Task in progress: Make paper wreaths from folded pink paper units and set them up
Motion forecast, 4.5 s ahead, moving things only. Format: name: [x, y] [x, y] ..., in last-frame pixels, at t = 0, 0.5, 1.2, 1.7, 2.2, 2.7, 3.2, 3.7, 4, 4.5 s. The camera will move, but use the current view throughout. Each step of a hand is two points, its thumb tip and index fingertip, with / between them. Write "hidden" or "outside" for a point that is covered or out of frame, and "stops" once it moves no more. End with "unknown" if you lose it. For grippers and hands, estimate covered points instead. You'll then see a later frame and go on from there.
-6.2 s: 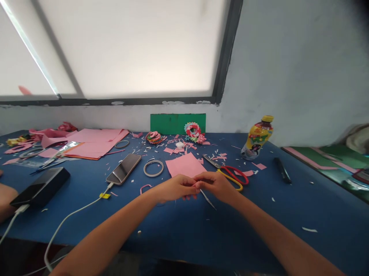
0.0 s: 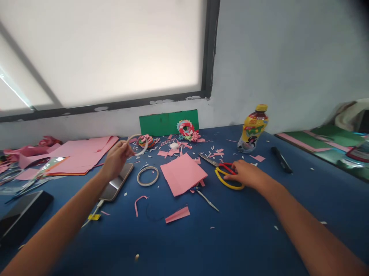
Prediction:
scissors with red and yellow handles: [221, 169] [218, 163] [197, 206] [199, 203] [201, 193] [203, 180] [226, 168] [224, 181] stops
thin brown cardboard ring: [137, 145] [166, 167] [160, 177] [164, 179] [155, 180] [160, 177] [167, 187] [188, 194] [187, 196] [192, 183]
left hand: [127, 141]/[129, 149] [151, 178]/[156, 179] [157, 183]/[162, 185] [163, 182]/[162, 191] [158, 176]/[159, 184] [155, 164]/[162, 159] [160, 172]/[165, 161] [171, 185]/[175, 180] [164, 178]/[164, 172] [171, 186]/[165, 181]
right hand: [224, 174]/[230, 170] [217, 163]/[209, 155] [195, 217]/[192, 207] [193, 207]/[201, 211] [190, 196]/[202, 204] [193, 180]/[200, 192] [224, 170]/[232, 168] [206, 172]/[205, 182] [217, 181]/[217, 169] [225, 165]/[225, 157]

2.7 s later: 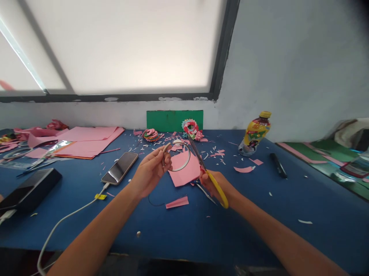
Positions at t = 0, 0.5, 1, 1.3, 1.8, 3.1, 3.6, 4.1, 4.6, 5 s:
scissors with red and yellow handles: [206, 172] [227, 167] stops
thin brown cardboard ring: [178, 156] [183, 163] [196, 176] [197, 177] [201, 168] [206, 168] [209, 170] stops
left hand: [166, 152]/[172, 148] [171, 158]/[175, 150] [180, 170]/[183, 167] [175, 163]/[175, 159] [180, 171]/[175, 166] [182, 166]/[178, 164] [194, 187]/[193, 188] [191, 189]/[194, 186] [192, 191]/[194, 188] [190, 192]/[191, 189]
right hand: [197, 172]/[201, 185] [224, 169]/[232, 168] [211, 163]/[209, 172] [221, 170]/[222, 161] [229, 158]/[230, 152] [222, 171]/[214, 149] [203, 177]/[205, 172] [197, 186]/[200, 180] [197, 186]/[200, 181] [195, 190]/[201, 183]

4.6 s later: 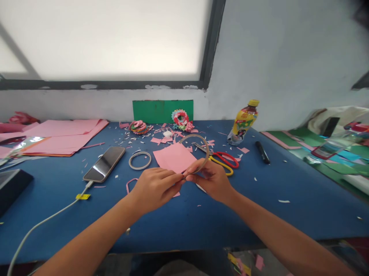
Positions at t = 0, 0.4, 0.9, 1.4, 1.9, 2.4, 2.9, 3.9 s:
thin brown cardboard ring: [199, 161] [198, 161] [200, 160] [198, 155] [194, 162] [191, 151] [187, 167] [186, 158]
left hand: [182, 183]/[184, 180] [180, 185]/[181, 181] [180, 182]/[183, 180] [184, 189]/[185, 180] [180, 176]/[185, 165] [169, 162]/[175, 155] [171, 175]/[179, 168] [169, 164]/[178, 157]
right hand: [186, 178]/[189, 173] [185, 182]/[191, 174] [193, 179]/[192, 172] [196, 171]/[191, 168] [201, 158]/[196, 167] [204, 150]/[196, 151] [204, 166]/[197, 168] [197, 161]/[193, 158]

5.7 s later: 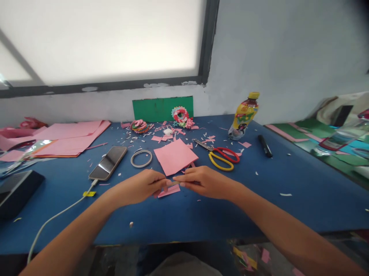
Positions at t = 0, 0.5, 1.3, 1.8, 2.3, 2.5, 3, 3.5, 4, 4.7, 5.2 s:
scissors with red and yellow handles: [217, 154] [217, 154] [217, 154] [217, 154] [217, 154] [217, 154] [217, 154] [217, 154] [213, 153] [216, 144] [203, 152]
narrow folded pink paper strip: [170, 190] [169, 191] [168, 190] [169, 190] [169, 190] [173, 188] [171, 191] [171, 190] [169, 174] [168, 148] [155, 147]
thin brown cardboard ring: [172, 182] [169, 193] [169, 192] [169, 191] [163, 195] [161, 197] [155, 201] [158, 202] [173, 156] [172, 130] [158, 129]
left hand: [171, 182]/[165, 197] [161, 197]/[159, 204] [160, 194]/[161, 191] [152, 195]/[171, 191] [160, 204]/[166, 197] [171, 192]/[169, 198] [177, 191]/[175, 189] [181, 182]/[179, 193] [175, 167]/[177, 169] [171, 148]/[172, 147] [160, 144]/[162, 145]
right hand: [182, 186]/[172, 182] [182, 190]/[182, 191] [179, 187]/[182, 186] [179, 186]/[171, 190] [186, 188]/[175, 188] [187, 186]/[174, 190] [184, 183]/[181, 185] [184, 173]/[181, 178] [207, 160]/[213, 155] [216, 147]/[218, 144] [199, 159]/[200, 149]

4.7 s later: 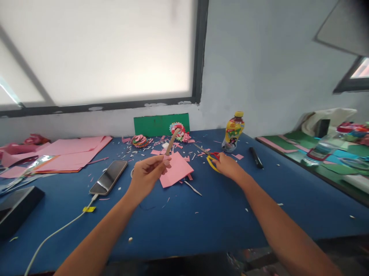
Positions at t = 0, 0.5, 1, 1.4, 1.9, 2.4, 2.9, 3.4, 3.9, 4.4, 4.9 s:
scissors with red and yellow handles: [211, 157] [199, 164] [196, 170] [194, 175] stops
narrow folded pink paper strip: [167, 162] [156, 160] [160, 161] [165, 167] [166, 167] [167, 168] [167, 168] stops
thin brown cardboard ring: [170, 146] [158, 145] [163, 147] [171, 154] [172, 154] [172, 154] [172, 155] [173, 155] [173, 155] [173, 157] [159, 171]
left hand: [170, 161]/[170, 160] [160, 158]/[162, 159] [162, 161]/[164, 158] [168, 168]/[170, 171] [168, 168]/[171, 167] [169, 169]/[171, 168] [169, 169]/[171, 169] [169, 169]/[171, 171] [170, 169]/[172, 172] [170, 170]/[173, 172] [171, 170]/[174, 169]
right hand: [211, 160]/[214, 157] [196, 171]/[197, 162] [193, 178]/[192, 171] [189, 185]/[192, 177] [190, 185]/[193, 178] [192, 184]/[190, 179] [188, 182]/[191, 180] [188, 185]/[191, 180] [188, 185]/[192, 178] [189, 181]/[192, 179] [190, 176]/[193, 177]

